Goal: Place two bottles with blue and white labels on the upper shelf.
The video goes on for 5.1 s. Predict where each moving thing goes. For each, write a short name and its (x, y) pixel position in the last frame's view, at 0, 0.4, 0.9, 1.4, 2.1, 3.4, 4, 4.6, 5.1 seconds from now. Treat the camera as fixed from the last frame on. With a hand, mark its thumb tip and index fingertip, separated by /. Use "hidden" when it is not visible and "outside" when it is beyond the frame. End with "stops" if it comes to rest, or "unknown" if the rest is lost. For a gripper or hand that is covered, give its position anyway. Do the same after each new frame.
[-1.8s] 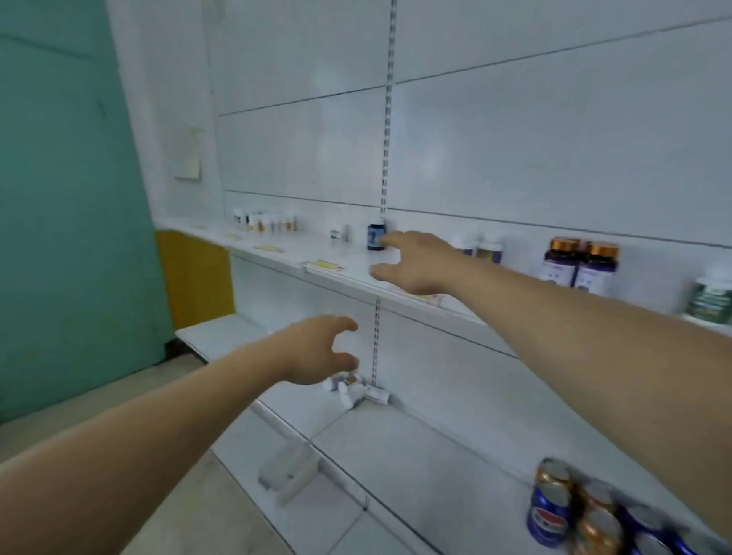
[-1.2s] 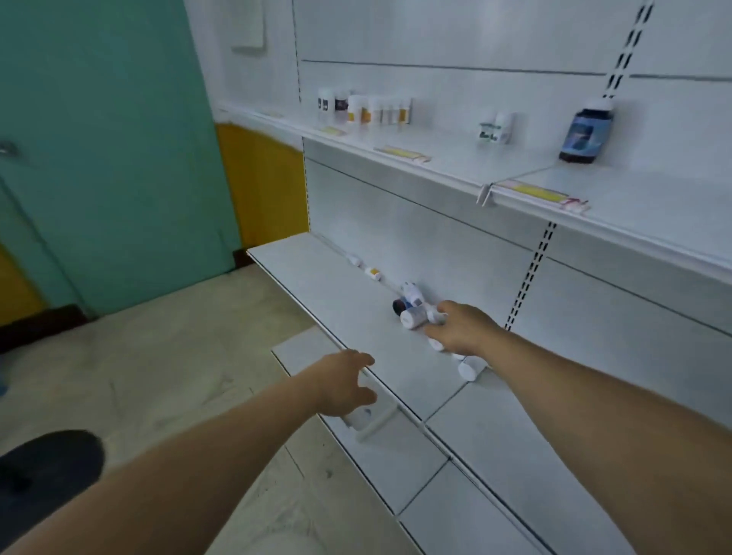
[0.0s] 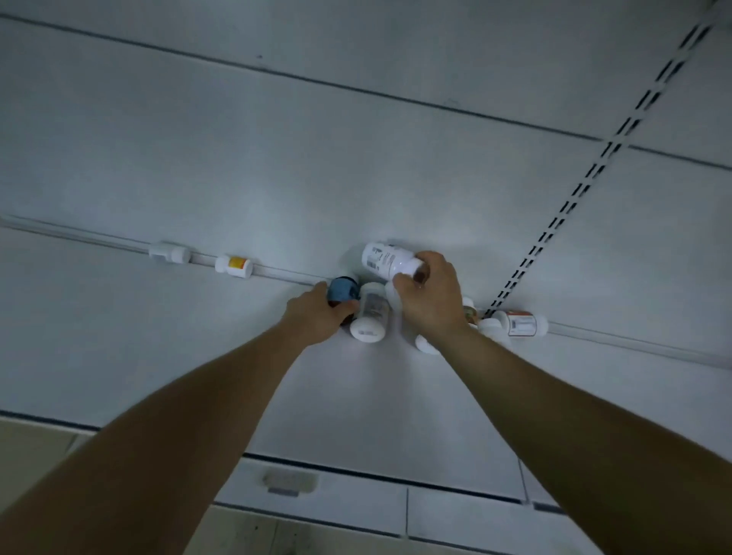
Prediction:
dark bottle with blue label and white cap: (342, 293) (300, 307) hidden hidden hidden outside stops
white bottle with blue-striped label: (390, 262) (419, 341) hidden hidden hidden outside hidden hidden hidden
left hand: (351, 302)/(324, 288) (288, 330)/(302, 300) unknown
right hand: (399, 271)/(411, 259) (443, 304)/(450, 278) unknown

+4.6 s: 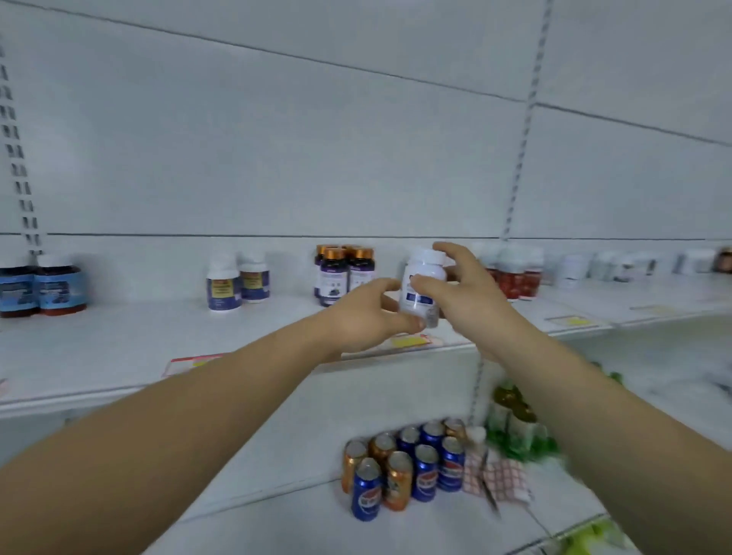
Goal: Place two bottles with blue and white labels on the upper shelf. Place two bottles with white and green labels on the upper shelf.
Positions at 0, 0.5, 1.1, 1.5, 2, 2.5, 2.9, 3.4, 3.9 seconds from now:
white bottle with blue-striped label: (423, 287) (637, 299) (597, 281) (595, 272) (600, 267) hidden hidden hidden hidden
left hand: (424, 324)/(418, 292) (669, 329)/(644, 311) (610, 299)/(574, 290) (609, 301)/(563, 291) (605, 302)/(567, 288) (594, 292)/(558, 275) (493, 473)/(418, 431) outside outside
right hand: (413, 275)/(429, 240) (647, 285)/(663, 259) (597, 275)/(599, 256) (583, 273)/(576, 257) (576, 273)/(568, 257) (565, 247)/(546, 224) (443, 359)/(384, 299) outside outside/(42, 542)

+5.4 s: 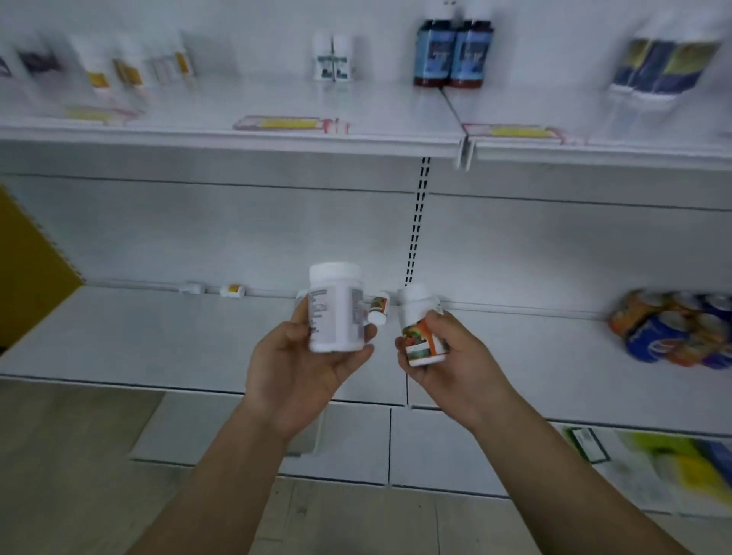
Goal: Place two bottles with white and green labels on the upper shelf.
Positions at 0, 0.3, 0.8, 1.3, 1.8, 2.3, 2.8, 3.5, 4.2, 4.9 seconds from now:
wide white jar with gray label: (336, 307) (304, 316) hidden hidden hidden hidden hidden outside outside outside
small white bottle with orange and green label: (421, 326) (446, 337) outside outside (365, 158) hidden hidden outside outside outside
left hand: (325, 327)/(349, 286) (267, 323)/(352, 301) unknown
right hand: (423, 315)/(411, 310) (459, 316)/(423, 313) outside unknown

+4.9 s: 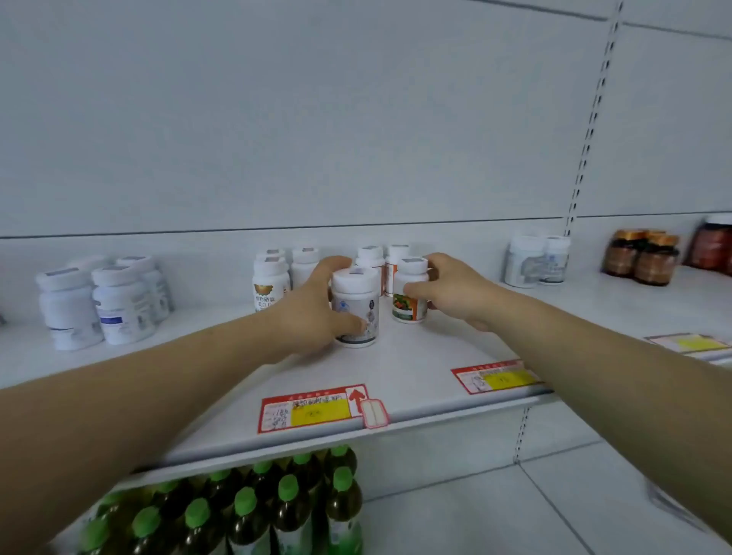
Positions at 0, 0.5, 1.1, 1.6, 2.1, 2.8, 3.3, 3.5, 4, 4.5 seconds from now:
wide white jar with gray label: (356, 307) (370, 303) (406, 297) (578, 293) (559, 272) (588, 289) hidden hidden hidden hidden
small white bottle with orange and green label: (409, 289) (392, 283) (388, 281) (385, 280) (385, 280) (385, 280) (385, 280) hidden hidden hidden
left hand: (365, 324)/(353, 260) (374, 322)/(350, 265) (409, 318)/(389, 256) (575, 308)/(555, 256) (557, 285)/(526, 259) (554, 310)/(505, 273) outside unknown
right hand: (401, 287)/(407, 269) (389, 281)/(390, 253) (424, 296)/(430, 282) (593, 304)/(582, 292) (589, 307)/(569, 290) (553, 261)/(529, 233) outside unknown

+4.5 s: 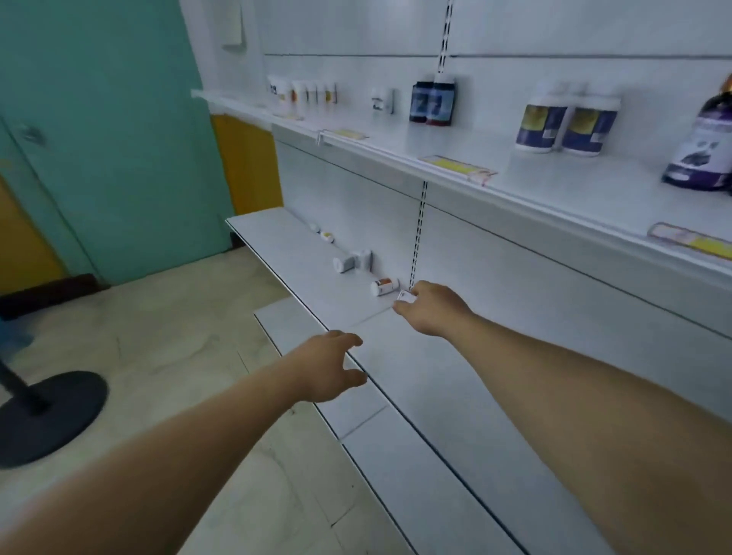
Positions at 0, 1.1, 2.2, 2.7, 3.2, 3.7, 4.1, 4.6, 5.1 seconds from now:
wide white jar with gray label: (344, 263) (344, 258) (207, 130) (170, 113) (179, 91) (229, 118) hidden hidden hidden
small white bottle with orange and green label: (384, 286) (380, 282) (241, 152) (195, 125) (177, 93) hidden hidden hidden hidden
left hand: (366, 373)/(360, 336) (339, 265)/(347, 251) (182, 111)/(219, 126) (136, 87)/(186, 112) (143, 57)/(194, 91) (152, 27)/(223, 100) unknown
right hand: (392, 302)/(409, 298) (364, 283)/(383, 273) (220, 134)/(238, 140) (183, 92)/(174, 105) (143, 47)/(172, 73) unknown

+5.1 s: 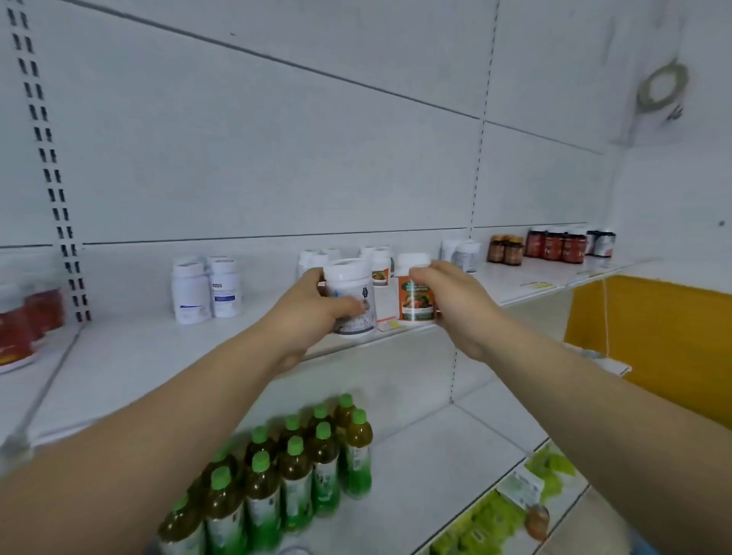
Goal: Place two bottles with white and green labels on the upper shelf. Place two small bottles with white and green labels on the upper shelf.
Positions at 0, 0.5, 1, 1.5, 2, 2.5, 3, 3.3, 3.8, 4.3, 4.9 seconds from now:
wide white jar with gray label: (350, 296) (395, 283) (400, 277) (420, 273) (484, 269) (491, 259) (483, 257) (496, 250) (496, 250) hidden hidden
small white bottle with orange and green label: (415, 288) (424, 268) (403, 267) (402, 267) (402, 267) (402, 267) (402, 267) (402, 267) (402, 267) hidden hidden
left hand: (361, 307)/(350, 278) (404, 291)/(381, 254) (409, 289)/(385, 250) (420, 287)/(406, 250) (487, 279)/(471, 246) (492, 268)/(476, 239) (481, 263)/(467, 237) (491, 260)/(473, 230) (504, 299)/(468, 274) outside unknown
right hand: (409, 272)/(404, 274) (419, 256)/(422, 251) (398, 268)/(393, 262) (419, 275)/(410, 261) (497, 275)/(487, 275) (508, 275)/(494, 270) (508, 276)/(493, 271) (511, 271)/(497, 265) (460, 252)/(436, 238) outside unknown

